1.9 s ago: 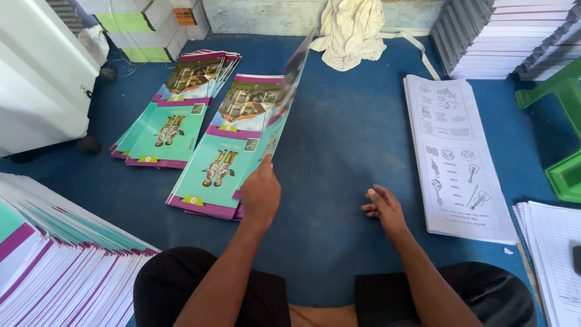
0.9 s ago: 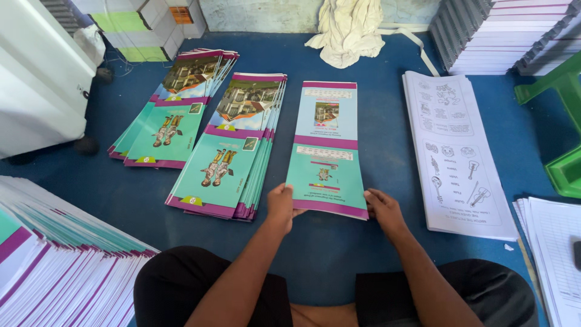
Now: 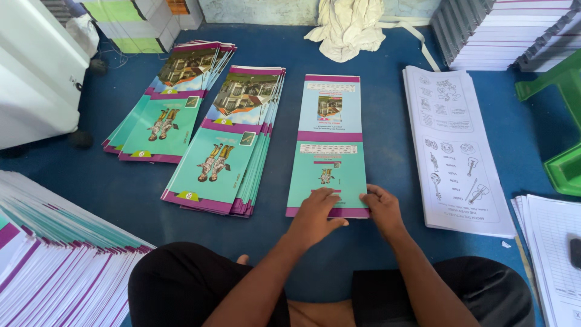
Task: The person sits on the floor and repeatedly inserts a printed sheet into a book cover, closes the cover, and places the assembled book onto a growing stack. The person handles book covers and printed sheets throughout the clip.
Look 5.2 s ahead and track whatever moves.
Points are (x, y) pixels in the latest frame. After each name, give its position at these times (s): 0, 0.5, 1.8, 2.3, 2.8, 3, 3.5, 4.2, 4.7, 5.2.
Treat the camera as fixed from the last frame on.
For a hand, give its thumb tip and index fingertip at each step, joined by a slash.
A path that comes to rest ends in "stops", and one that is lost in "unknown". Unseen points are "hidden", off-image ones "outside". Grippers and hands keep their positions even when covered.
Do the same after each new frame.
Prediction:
teal and purple book cover: (330, 141) (328, 140) (328, 141) (311, 144) (319, 148) (319, 146) (320, 144) stops
left hand: (346, 223)/(338, 198) (337, 202)/(337, 198) (290, 174)/(278, 146) (255, 187)/(247, 158) (256, 203)/(245, 181) (257, 202)/(249, 189) (260, 193)/(245, 177) (274, 180)/(265, 162) stops
right hand: (361, 194)/(360, 188) (373, 181)/(360, 186) (364, 192)/(363, 187) (376, 196)/(389, 178) (385, 202)/(389, 193) (384, 204)/(389, 195) (345, 207)/(355, 187) (395, 182)/(407, 168) (423, 192)/(431, 184) (415, 188)/(425, 182)

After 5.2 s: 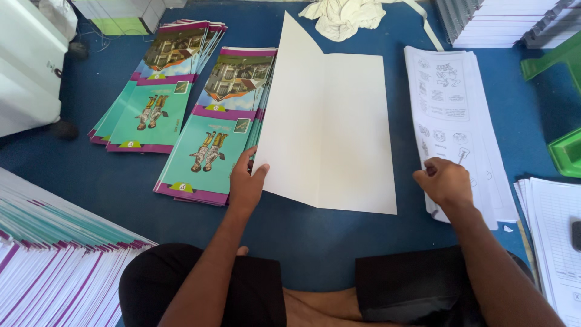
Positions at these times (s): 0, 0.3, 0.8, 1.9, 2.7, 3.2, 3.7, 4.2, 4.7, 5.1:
teal and purple book cover: (321, 128) (323, 128) (322, 128) (323, 128) (313, 130) (312, 132) (303, 130) (307, 130) (340, 113) (343, 119)
white printed sheet with drawings: (448, 129) (444, 130) (437, 134) (430, 133) (406, 124) (357, 126) (347, 127) (346, 127) (367, 129) (343, 126)
left hand: (267, 166)/(257, 147) (267, 167)/(257, 149) (266, 166)/(257, 148) (266, 167)/(257, 148) (268, 160)/(264, 140) (274, 163)/(270, 141) (281, 165)/(280, 141) (283, 156)/(298, 149) (305, 188)/(305, 179) (300, 184)/(303, 172)
right hand: (418, 174)/(428, 168) (415, 174)/(426, 178) (434, 179)/(479, 188) (451, 171)/(462, 178) (431, 161)/(428, 153) (380, 160)/(377, 152) (370, 161)/(366, 153) stops

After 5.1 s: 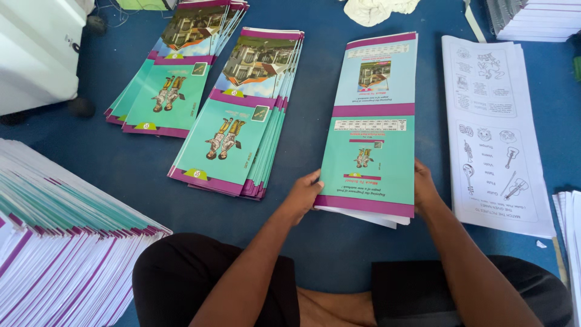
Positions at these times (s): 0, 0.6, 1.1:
right hand: (395, 165)/(393, 157) (394, 170)/(396, 163) (409, 146)/(390, 153)

